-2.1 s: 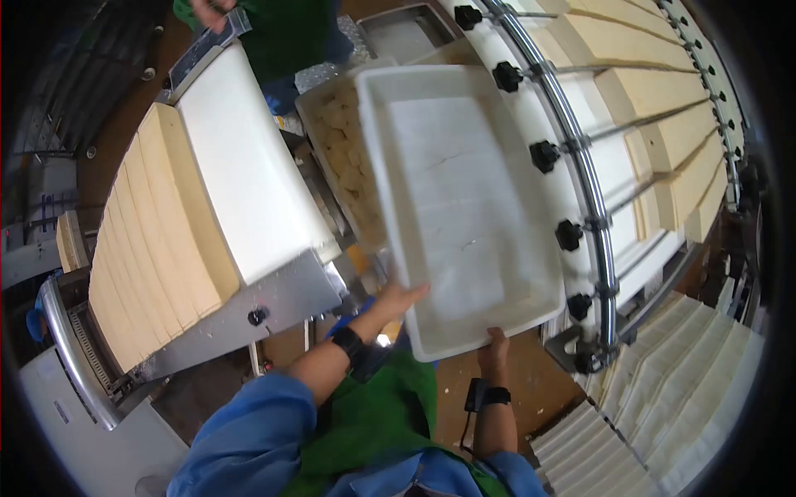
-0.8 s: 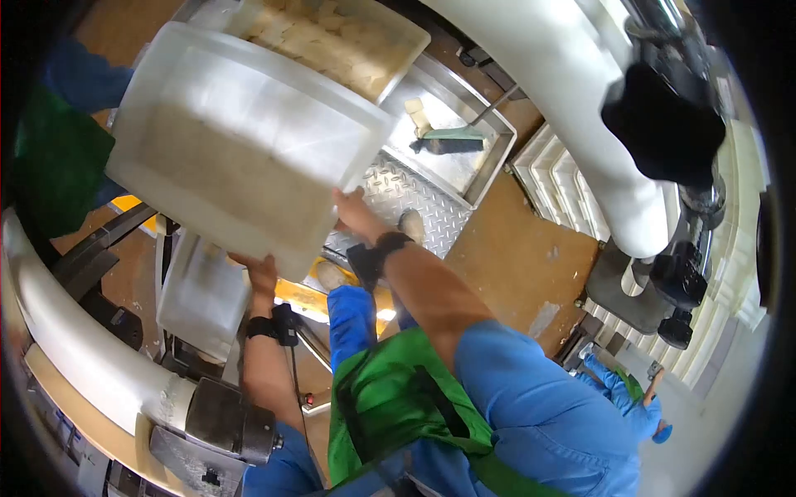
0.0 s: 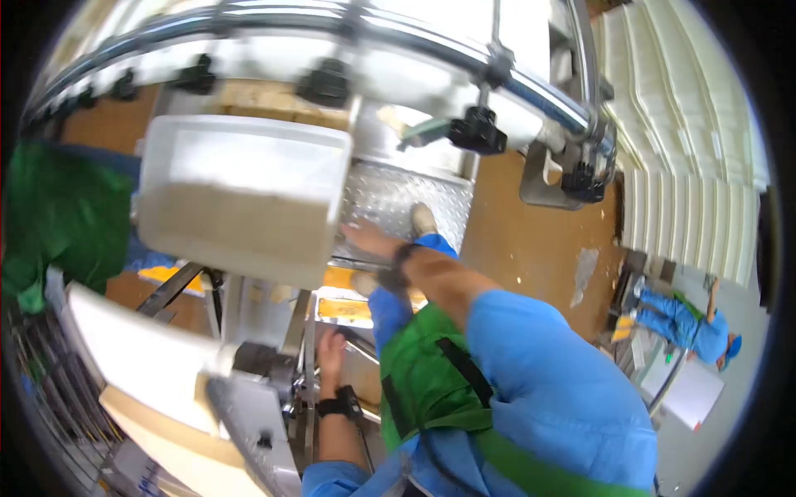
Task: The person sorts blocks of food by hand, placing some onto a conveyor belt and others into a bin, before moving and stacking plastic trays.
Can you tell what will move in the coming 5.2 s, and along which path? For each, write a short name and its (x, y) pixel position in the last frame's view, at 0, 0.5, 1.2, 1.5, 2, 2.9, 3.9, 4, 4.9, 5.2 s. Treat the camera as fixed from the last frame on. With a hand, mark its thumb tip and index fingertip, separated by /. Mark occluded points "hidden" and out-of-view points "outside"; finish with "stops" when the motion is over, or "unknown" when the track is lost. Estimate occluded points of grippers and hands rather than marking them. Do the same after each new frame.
long beige food block: (174, 397) (174, 397) (174, 397) (174, 397) (173, 402) outside outside outside outside outside
long beige food block: (179, 440) (179, 440) (179, 440) (179, 440) (179, 440) (179, 440) (179, 440) (179, 440) (179, 440) (168, 424)
small beige food offcut: hidden hidden hidden hidden hidden hidden outside (135, 66) hidden hidden
left hand: (339, 335)/(333, 328) (331, 420)/(321, 399) (238, 452)/(232, 473) (226, 457)/(222, 476) (228, 463)/(223, 473) unknown
right hand: (344, 230)/(348, 226) (355, 262)/(352, 247) (129, 362)/(116, 350) (136, 397)/(107, 378) (129, 427)/(108, 408) outside outside outside (160, 411)/(152, 395) (141, 421)/(110, 402)

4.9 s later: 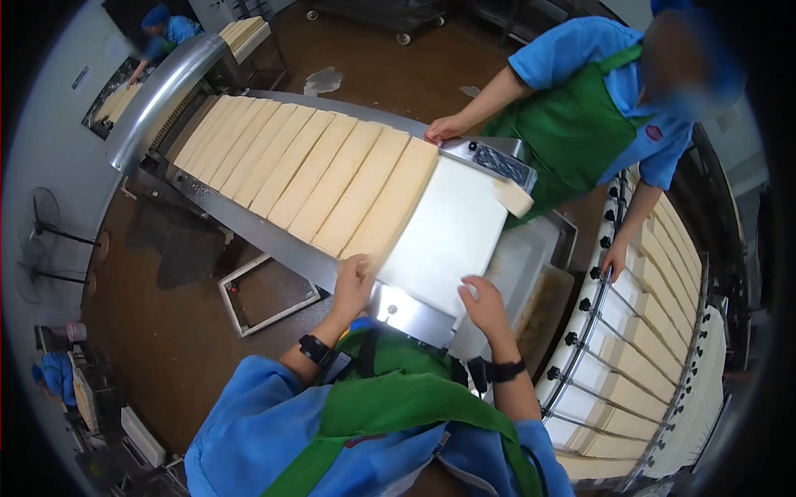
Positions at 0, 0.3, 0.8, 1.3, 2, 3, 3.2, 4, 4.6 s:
long beige food block: (392, 205) (398, 206) (438, 226) (554, 346) (551, 436) (566, 444) (584, 453) (594, 449) (594, 449)
left hand: (374, 275)/(364, 255) (376, 270)/(352, 241) (394, 271)/(380, 237) (502, 335)/(531, 304) (522, 444)/(550, 435) (534, 448)/(558, 439) (533, 442)/(559, 438) (471, 346)/(479, 343) (473, 344)/(485, 342)
right hand: (462, 289)/(465, 281) (414, 187)/(438, 164) (461, 184)/(500, 183) (593, 358)/(605, 379) (583, 436)/(583, 441) (590, 434)/(600, 439) (550, 446)/(572, 439) (532, 440)/(557, 433) (529, 436)/(558, 437)

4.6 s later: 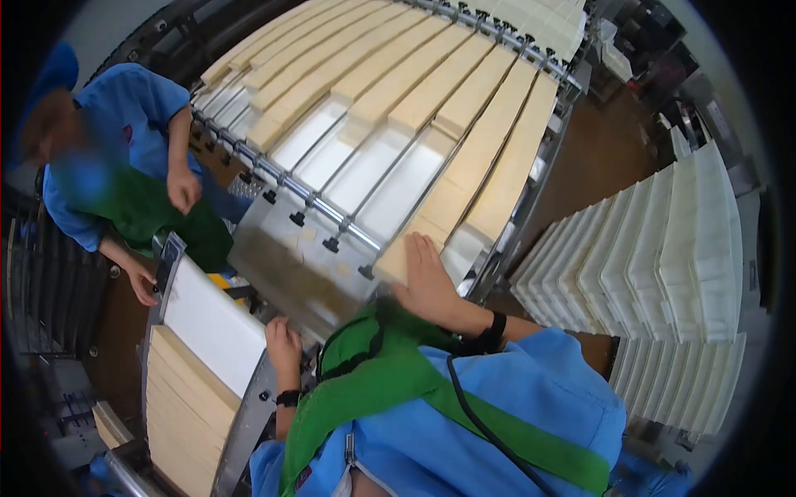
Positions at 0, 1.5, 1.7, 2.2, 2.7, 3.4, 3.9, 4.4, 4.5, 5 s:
long beige food block: hidden (187, 373) (187, 373) (187, 373) (188, 373) (211, 305) (370, 225) (401, 186) (407, 180) (419, 157)
small beige food offcut: hidden hidden hidden hidden hidden hidden (308, 292) (349, 246) (334, 248) (271, 258)
left hand: (290, 332)/(288, 320) (284, 335)/(283, 321) (257, 348)/(252, 336) (230, 398)/(215, 413) (230, 394)/(218, 406) (229, 360)/(198, 353) (321, 306)/(309, 266) (360, 251)/(358, 217) (368, 240)/(368, 208) (273, 277)/(253, 256)
right hand: (395, 285)/(411, 240) (430, 248)/(435, 202) (365, 238)/(367, 228) (232, 320)/(230, 314) (163, 353)/(149, 332) (206, 264)/(224, 236) (411, 155)/(430, 159) (437, 132)/(455, 124) (435, 133)/(456, 122) (366, 157)/(380, 133)

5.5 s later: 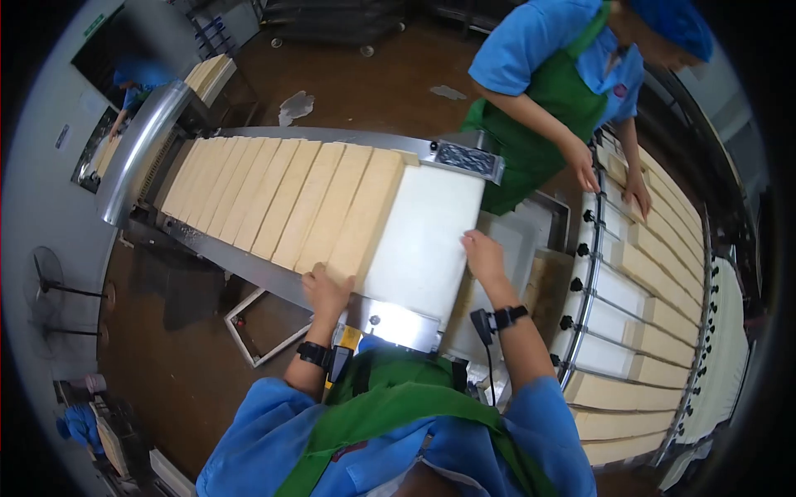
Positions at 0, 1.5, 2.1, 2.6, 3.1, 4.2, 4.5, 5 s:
long beige food block: (367, 217) (582, 292) (636, 298) (649, 303) stops
long beige food block: hidden hidden hidden (345, 212) (345, 212) (336, 217) (379, 225) (493, 274)
left hand: (350, 281)/(318, 263) (521, 298)/(539, 259) (599, 280)/(611, 261) (568, 275)/(580, 250) (420, 287)/(423, 268) (349, 276)/(324, 258) (371, 278)/(348, 251) (434, 289)/(433, 248)
right hand: (462, 241)/(466, 235) (620, 286)/(633, 304) (637, 298)/(650, 306) (599, 274)/(601, 264) (603, 271)/(610, 258) (355, 170)/(375, 150) (408, 181)/(441, 166) (552, 260)/(580, 270)

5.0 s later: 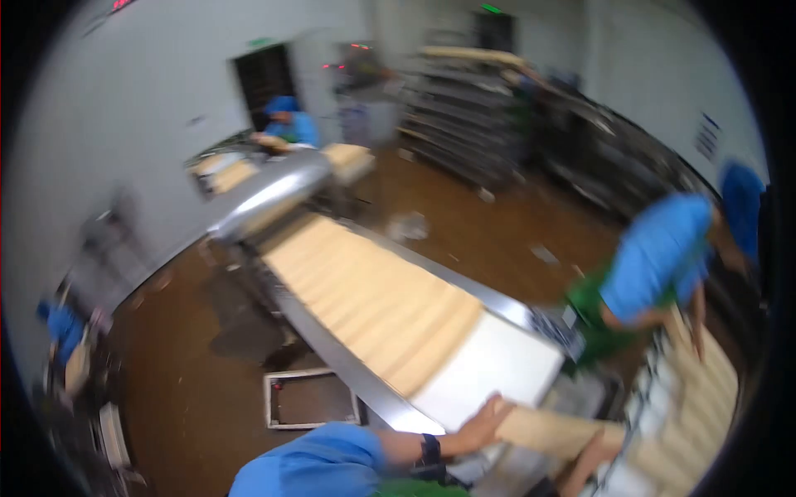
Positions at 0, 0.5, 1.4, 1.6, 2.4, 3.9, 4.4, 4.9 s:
long beige food block: (553, 432) (609, 495) outside stops
long beige food block: (438, 348) (438, 348) (438, 348) (438, 348) (461, 362) (637, 488) (648, 493) (652, 496)
small beige food offcut: hidden (592, 478) (587, 478) (542, 462) hidden hidden hidden hidden
left hand: (499, 435)/(513, 403) (587, 495)/(614, 469) (582, 481)/(600, 460) (529, 443)/(535, 420) (440, 413)/(423, 386) (612, 472)/(634, 454) (615, 471)/(631, 459) (514, 471)/(524, 473)
right hand: (600, 429)/(619, 439) outside outside/(640, 495) (600, 467)/(607, 462) (474, 325)/(499, 307) (658, 489)/(653, 496) (633, 491)/(648, 489) (571, 484)/(584, 474)

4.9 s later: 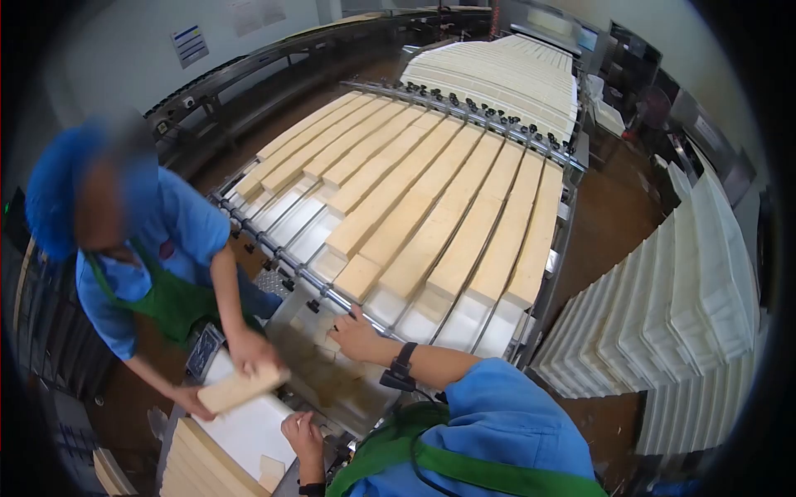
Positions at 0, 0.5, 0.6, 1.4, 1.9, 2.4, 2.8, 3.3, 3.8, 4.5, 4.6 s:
long beige food block: (218, 460) (218, 460) (218, 460) (218, 460) (218, 460) (218, 460) (218, 460) (215, 457) (238, 422) (457, 392) (466, 389)
left hand: (309, 424)/(310, 416) (305, 437)/(304, 436) (307, 438)/(304, 437) (309, 441)/(307, 442) (294, 454)/(294, 451) (282, 495)/(289, 495) (276, 492)/(273, 491) (274, 478)/(253, 480) (273, 453)/(253, 452) (414, 451)/(439, 450) (428, 451)/(454, 452)
right hand: (342, 350)/(335, 334) (341, 338)/(341, 331) (344, 332)/(347, 329) (345, 335)/(347, 333) (345, 335)/(347, 332) (340, 341)/(343, 335) (263, 427)/(254, 417) (200, 426)/(187, 405) (234, 372)/(237, 343) (501, 314)/(514, 311) (501, 309)/(517, 302)

